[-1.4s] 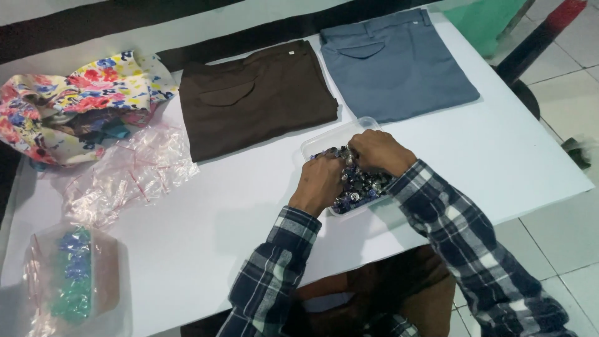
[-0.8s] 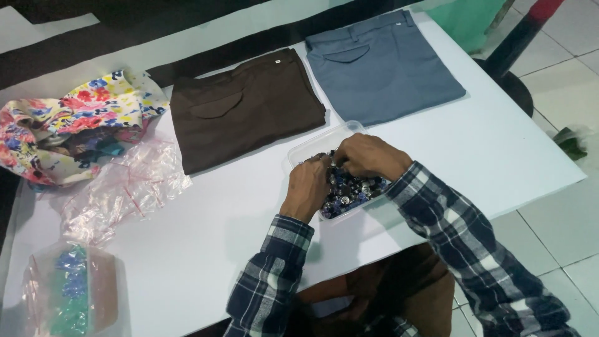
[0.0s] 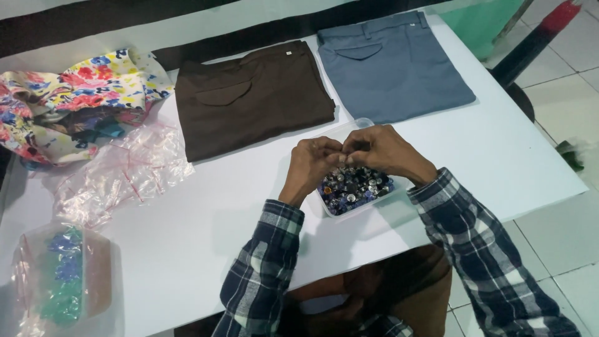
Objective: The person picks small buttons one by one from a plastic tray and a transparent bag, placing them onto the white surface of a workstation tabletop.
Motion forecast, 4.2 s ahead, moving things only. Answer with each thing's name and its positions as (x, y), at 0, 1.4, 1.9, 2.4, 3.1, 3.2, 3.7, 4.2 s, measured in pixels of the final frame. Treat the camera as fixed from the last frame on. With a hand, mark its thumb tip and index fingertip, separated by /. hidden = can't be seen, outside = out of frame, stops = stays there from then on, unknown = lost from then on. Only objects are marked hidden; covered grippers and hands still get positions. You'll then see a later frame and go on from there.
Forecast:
small bunch of purple buttons: hidden hidden (344, 147) (329, 148) (250, 199) (245, 200) (246, 198) hidden
left hand: (345, 157)/(346, 147) (332, 149)/(333, 141) (335, 148)/(334, 139) (332, 155)/(328, 140) (247, 199)/(247, 192) (247, 204)/(245, 191) (247, 206)/(240, 186) (279, 187)/(277, 178)
right hand: (347, 160)/(342, 155) (358, 155)/(354, 155) (346, 151)/(343, 139) (335, 155)/(325, 145) (254, 201)/(250, 199) (254, 203)/(251, 198) (256, 200)/(253, 194) (322, 173)/(319, 170)

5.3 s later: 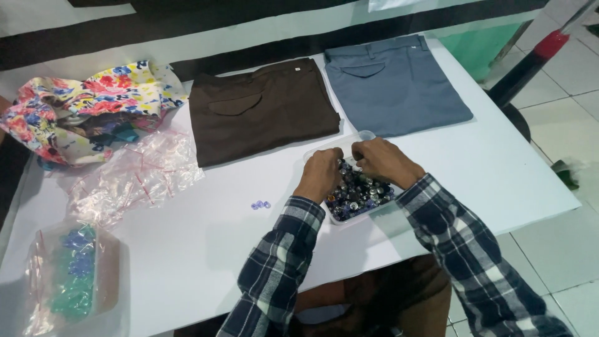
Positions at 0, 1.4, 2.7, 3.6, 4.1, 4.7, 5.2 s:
small bunch of purple buttons: hidden hidden hidden (351, 155) (342, 161) (258, 221) (254, 217)
left hand: (332, 172)/(339, 157) (334, 163)/(342, 157) (348, 169)/(352, 159) (352, 158)/(351, 144) (342, 166)/(338, 149) (255, 226)/(252, 217) (252, 223)/(251, 212)
right hand: (361, 163)/(358, 158) (377, 159)/(372, 158) (355, 165)/(354, 162) (355, 160)/(351, 146) (343, 167)/(337, 152) (268, 221)/(269, 211) (265, 221)/(263, 210)

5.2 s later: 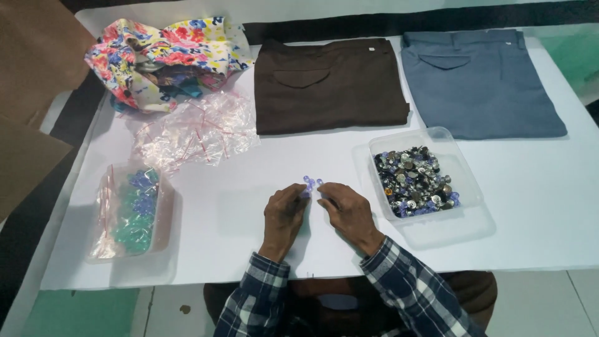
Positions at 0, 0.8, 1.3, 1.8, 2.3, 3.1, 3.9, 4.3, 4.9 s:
left hand: (306, 199)/(307, 189) (402, 171)/(411, 165) (396, 172)/(399, 164) (391, 174)/(401, 161) (400, 163)/(408, 153) (414, 154)/(424, 147) (409, 147)/(415, 139) (411, 148)/(418, 139) (394, 155)/(406, 151)
right hand: (320, 200)/(319, 189) (435, 162)/(428, 162) (442, 177)/(436, 177) (437, 166)/(432, 164) (439, 151)/(430, 148) (436, 167)/(433, 165) (421, 169)/(414, 166) (435, 173)/(434, 166) (432, 164)/(428, 160)

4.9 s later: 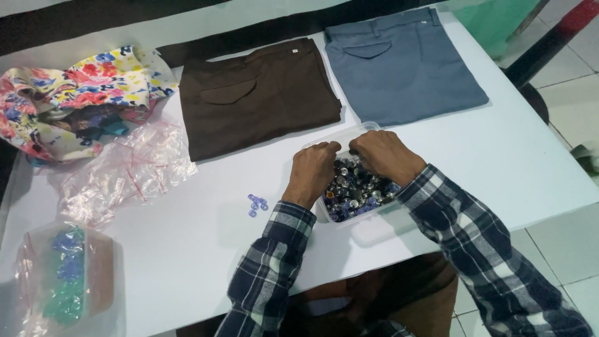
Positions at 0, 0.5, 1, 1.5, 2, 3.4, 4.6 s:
left hand: (328, 157)/(339, 150) (333, 165)/(337, 166) (331, 160)/(338, 157) (329, 161)/(339, 154) (329, 167)/(339, 160) (335, 158)/(340, 153) (246, 219)/(240, 209)
right hand: (368, 158)/(364, 154) (366, 161)/(361, 163) (362, 160)/(357, 163) (366, 163)/(362, 160) (370, 164)/(367, 158) (355, 186)/(344, 184) (267, 231)/(262, 228)

